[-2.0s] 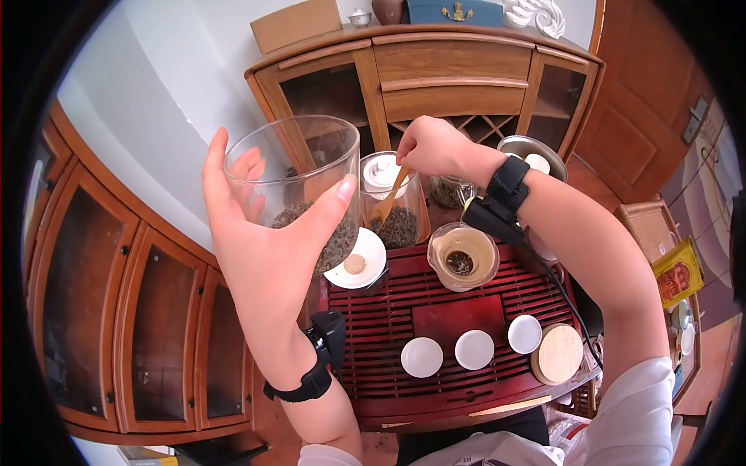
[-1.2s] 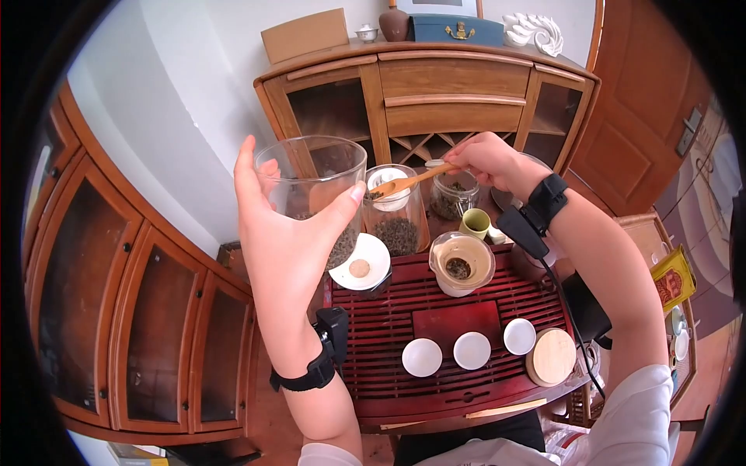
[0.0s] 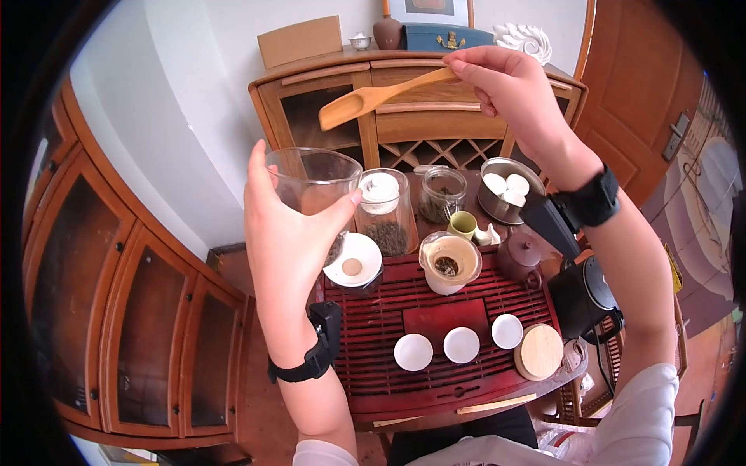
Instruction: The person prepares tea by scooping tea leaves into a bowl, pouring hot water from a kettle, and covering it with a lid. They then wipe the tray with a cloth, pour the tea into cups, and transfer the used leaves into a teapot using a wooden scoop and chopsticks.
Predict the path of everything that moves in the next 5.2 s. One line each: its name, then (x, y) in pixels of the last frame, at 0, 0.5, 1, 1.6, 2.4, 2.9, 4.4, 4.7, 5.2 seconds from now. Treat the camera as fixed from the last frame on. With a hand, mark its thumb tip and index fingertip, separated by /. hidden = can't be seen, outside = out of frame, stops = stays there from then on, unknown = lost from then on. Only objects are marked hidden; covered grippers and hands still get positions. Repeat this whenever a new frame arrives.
clear glass jar with tea leaves: (312, 206) (309, 204) (309, 206) hidden hidden hidden (332, 205) (325, 204) (311, 201)
wooden tea scoop: (387, 92) (388, 184) (391, 208) (387, 207) (391, 190) (396, 181) (364, 125) (388, 66) (393, 168)
right hand: (452, 69)/(443, 68) (398, 166)/(391, 164) (396, 187)/(392, 182) (401, 179)/(392, 181) (409, 163)/(404, 166) (425, 158)/(418, 161) (421, 88)/(411, 90) (452, 54)/(439, 52) (412, 141)/(406, 139)

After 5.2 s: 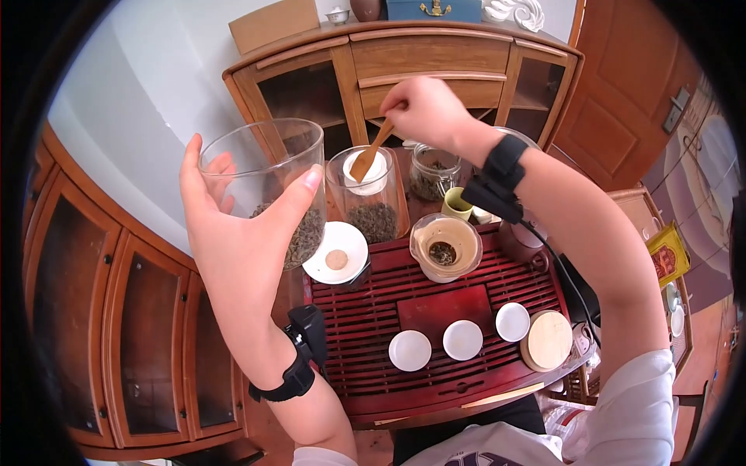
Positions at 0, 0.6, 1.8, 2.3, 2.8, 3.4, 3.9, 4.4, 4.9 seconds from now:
clear glass jar with tea leaves: (272, 196) hidden (272, 196) (271, 197) (287, 196) (275, 199) (261, 198) (270, 194) (276, 192)
wooden tea scoop: (375, 144) (370, 189) (380, 163) (386, 145) (382, 56) (389, 61) (362, 181) (371, 170) (376, 186)
right hand: (394, 113)/(388, 111) (373, 165)/(366, 167) (402, 132)/(395, 134) (426, 118)/(420, 122) (446, 27)/(433, 31) (451, 30)/(439, 29) (375, 144)/(371, 143) (382, 143)/(372, 143) (383, 162)/(373, 162)

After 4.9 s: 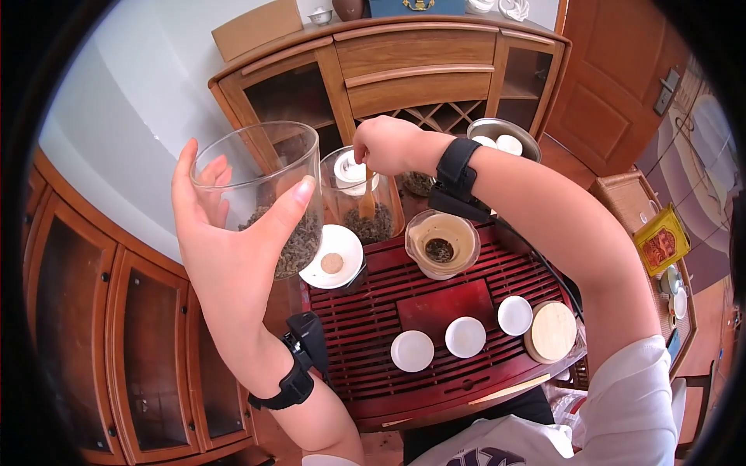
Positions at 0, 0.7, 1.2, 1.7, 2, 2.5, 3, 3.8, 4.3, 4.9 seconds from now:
wooden tea scoop: (368, 186) (365, 179) (371, 163) (374, 156) (375, 153) (378, 130) (335, 81) (338, 51) (362, 169) (350, 183)
right hand: (374, 161)/(363, 162) (374, 145)/(364, 151) (388, 130)/(376, 137) (402, 123)/(390, 130) (410, 126)/(397, 131) (419, 106)/(405, 109) (397, 39)/(385, 44) (406, 8)/(394, 12) (375, 131)/(367, 131) (359, 151)/(351, 153)

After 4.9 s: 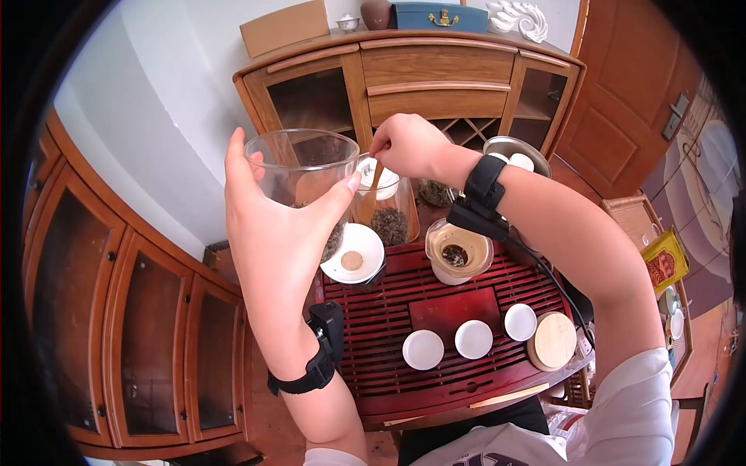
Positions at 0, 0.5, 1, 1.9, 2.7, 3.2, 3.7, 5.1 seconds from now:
clear glass jar with tea leaves: (303, 196) (307, 196) (309, 196) (313, 195) (312, 195) (312, 196) (312, 195) (328, 196)
wooden tea scoop: (374, 186) (386, 191) (389, 195) (387, 196) (385, 199) (386, 185) (391, 168) (383, 113)
right hand: (386, 156)/(378, 158) (396, 173)/(387, 172) (393, 172)/(389, 171) (394, 166)/(390, 167) (391, 171)/(386, 172) (407, 147)/(395, 152) (418, 136)/(409, 140) (443, 63)/(428, 67)

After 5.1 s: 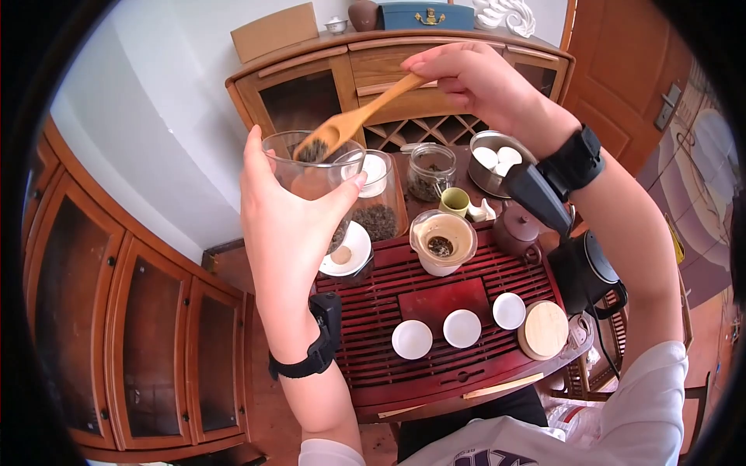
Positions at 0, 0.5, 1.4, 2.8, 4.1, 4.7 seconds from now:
clear glass jar with tea leaves: (312, 192) (305, 192) (295, 193) (299, 192) (312, 195) (314, 196)
wooden tea scoop: (362, 113) (373, 75) (367, 189) (379, 168) (374, 110) (370, 92)
left hand: (355, 177)/(252, 131) (346, 177)/(247, 137) (336, 176)/(236, 136) (343, 177)/(242, 137) (355, 178)/(254, 133) (358, 181)/(258, 134)
right hand: (417, 62)/(404, 67) (439, 47)/(425, 43) (376, 168)/(367, 168) (407, 135)/(399, 137) (429, 73)/(415, 74) (430, 61)/(416, 57)

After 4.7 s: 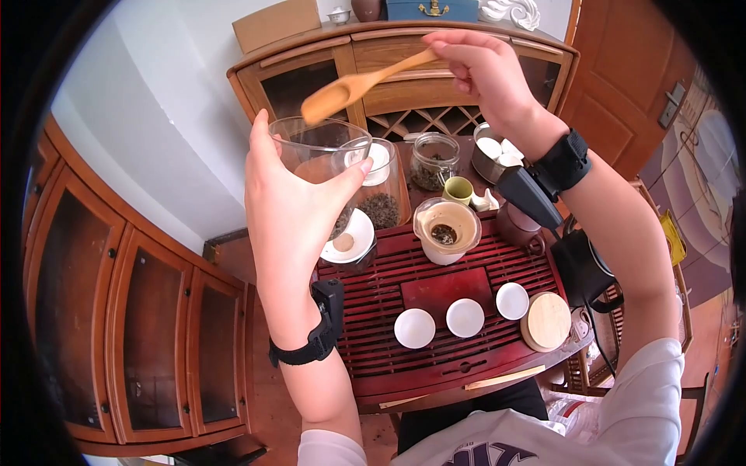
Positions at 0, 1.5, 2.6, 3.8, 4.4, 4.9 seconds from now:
clear glass jar with tea leaves: (317, 181) (301, 181) (301, 181) hidden (304, 182) (285, 186)
wooden tea scoop: (374, 78) (371, 179) (387, 145) (357, 97) (367, 51) (379, 138)
left hand: (362, 165)/(261, 119) (344, 160)/(242, 120) (344, 159)/(240, 120) unknown
right hand: (435, 48)/(421, 44) (370, 153)/(372, 152) (422, 119)/(415, 122) (419, 47)/(406, 50) (444, 22)/(432, 18) (400, 106)/(395, 104)

